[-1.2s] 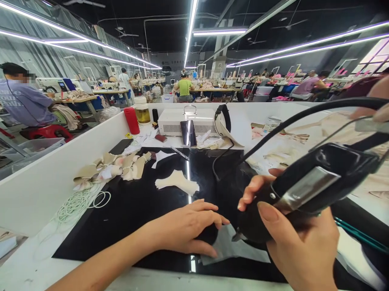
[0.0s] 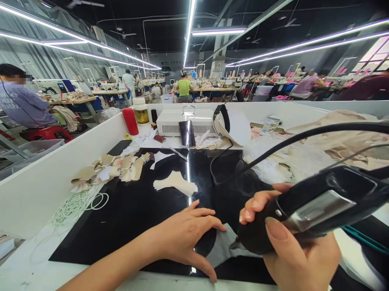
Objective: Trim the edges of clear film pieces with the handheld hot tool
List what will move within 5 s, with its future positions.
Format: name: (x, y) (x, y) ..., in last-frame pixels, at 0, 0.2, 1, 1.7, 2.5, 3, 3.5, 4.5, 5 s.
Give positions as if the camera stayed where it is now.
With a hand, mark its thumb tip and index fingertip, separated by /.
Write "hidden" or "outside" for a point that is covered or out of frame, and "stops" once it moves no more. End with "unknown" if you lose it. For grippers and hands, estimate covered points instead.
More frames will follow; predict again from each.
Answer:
black handheld hot tool: (316, 209) (315, 209) (303, 196) (300, 203) (301, 228) (334, 209) (337, 207) (305, 205) (304, 197)
clear film piece: (226, 247) (226, 246) (232, 251) (229, 254) (218, 263) (227, 241) (217, 235) (221, 243) (221, 242)
left hand: outside/(229, 232) outside/(228, 232) outside/(227, 234) outside/(229, 233) outside/(233, 242) (219, 276)/(217, 251) (192, 209)/(203, 214) (230, 286)/(234, 235) outside/(236, 233)
right hand: (261, 210)/(273, 190) (261, 211)/(273, 191) (253, 199)/(266, 181) (253, 207)/(265, 190) (256, 237)/(258, 206) (284, 211)/(289, 188) (281, 206)/(290, 186) (253, 204)/(272, 196) (253, 200)/(271, 192)

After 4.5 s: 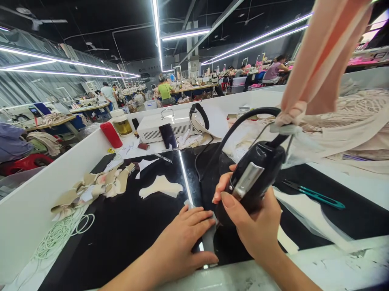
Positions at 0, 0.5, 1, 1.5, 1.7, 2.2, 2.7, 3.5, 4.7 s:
black handheld hot tool: (250, 182) (247, 176) (254, 177) (257, 182) (254, 184) (259, 195) (270, 203) (243, 198) (260, 189)
left hand: (219, 270)/(219, 222) (221, 274)/(220, 220) (221, 275)/(221, 220) (216, 271)/(220, 222) (217, 273)/(221, 222) (215, 270)/(222, 228) (218, 276)/(220, 227) (195, 229)/(203, 215) (207, 251)/(217, 236)
right hand: (216, 190)/(229, 180) (213, 188)/(226, 177) (218, 188)/(230, 179) (219, 193)/(228, 184) (217, 190)/(226, 178) (218, 206)/(226, 192) (226, 218)/(231, 198) (214, 211)/(221, 200) (223, 201)/(234, 183)

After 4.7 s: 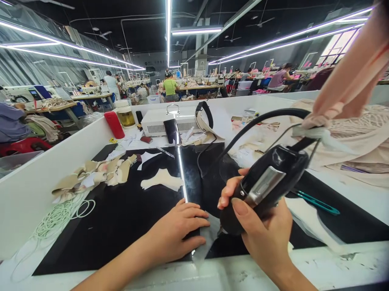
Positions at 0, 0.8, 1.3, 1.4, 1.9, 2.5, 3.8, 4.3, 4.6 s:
black handheld hot tool: (267, 186) (264, 182) (257, 186) (263, 190) (267, 199) (260, 200) (288, 168) (283, 168) (296, 167)
clear film piece: (210, 230) (210, 225) (208, 227) (207, 229) (207, 232) (204, 232) (214, 224) stops
left hand: (203, 244)/(214, 230) (206, 259)/(218, 232) (206, 261)/(219, 232) (206, 261)/(219, 233) (207, 266)/(217, 233) (204, 265)/(214, 235) (216, 267)/(219, 226) stops
right hand: (228, 195)/(240, 179) (225, 189)/(237, 178) (222, 190)/(232, 178) (222, 197)/(233, 181) (225, 209)/(231, 189) (215, 208)/(226, 195) (242, 175)/(254, 169) (242, 173)/(255, 168) (251, 170)/(262, 168)

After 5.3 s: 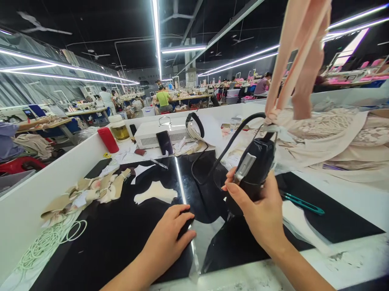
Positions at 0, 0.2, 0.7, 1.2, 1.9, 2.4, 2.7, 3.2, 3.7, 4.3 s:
black handheld hot tool: (250, 172) (216, 163) stops
clear film piece: (205, 235) (204, 235) (196, 232) (186, 225) (153, 192) (158, 192) stops
left hand: (190, 231)/(195, 218) (192, 234)/(194, 231) (201, 236)/(200, 220) (191, 222)/(190, 227) (149, 185)/(151, 182) (153, 192)/(154, 191) (152, 193)/(154, 189) (152, 189)/(150, 192) (234, 256)/(233, 256) (255, 264)/(256, 239)
right hand: (222, 179)/(237, 171) (252, 196)/(277, 183) (207, 222)/(201, 218) (198, 212)/(197, 220) (166, 183)/(163, 187) (171, 185)/(166, 192) (167, 188)/(164, 193) (243, 226)/(239, 231) (262, 232)/(261, 242) (265, 221)/(269, 233)

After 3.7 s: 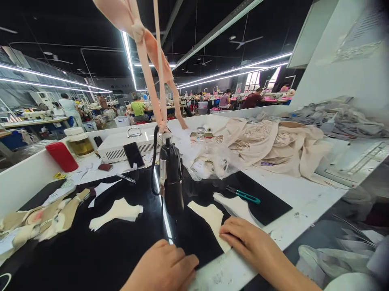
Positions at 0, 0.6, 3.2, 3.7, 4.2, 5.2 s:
clear film piece: hidden (213, 217) (165, 274) (158, 268) (168, 251) (167, 247)
left hand: (194, 264)/(195, 264) (219, 266)/(218, 240) (163, 248)/(156, 256) (161, 235)/(159, 253) (156, 253)/(165, 253) (153, 256)/(159, 244)
right hand: (221, 232)/(221, 242) (221, 221)/(225, 231) unknown

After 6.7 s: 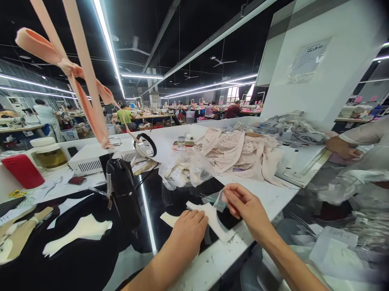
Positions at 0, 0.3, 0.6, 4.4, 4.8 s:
clear film piece: (217, 213) (224, 215) (209, 239) outside (145, 284)
left hand: (197, 230)/(209, 221) (203, 225)/(214, 220) (196, 215)/(213, 235) outside outside/(146, 275)

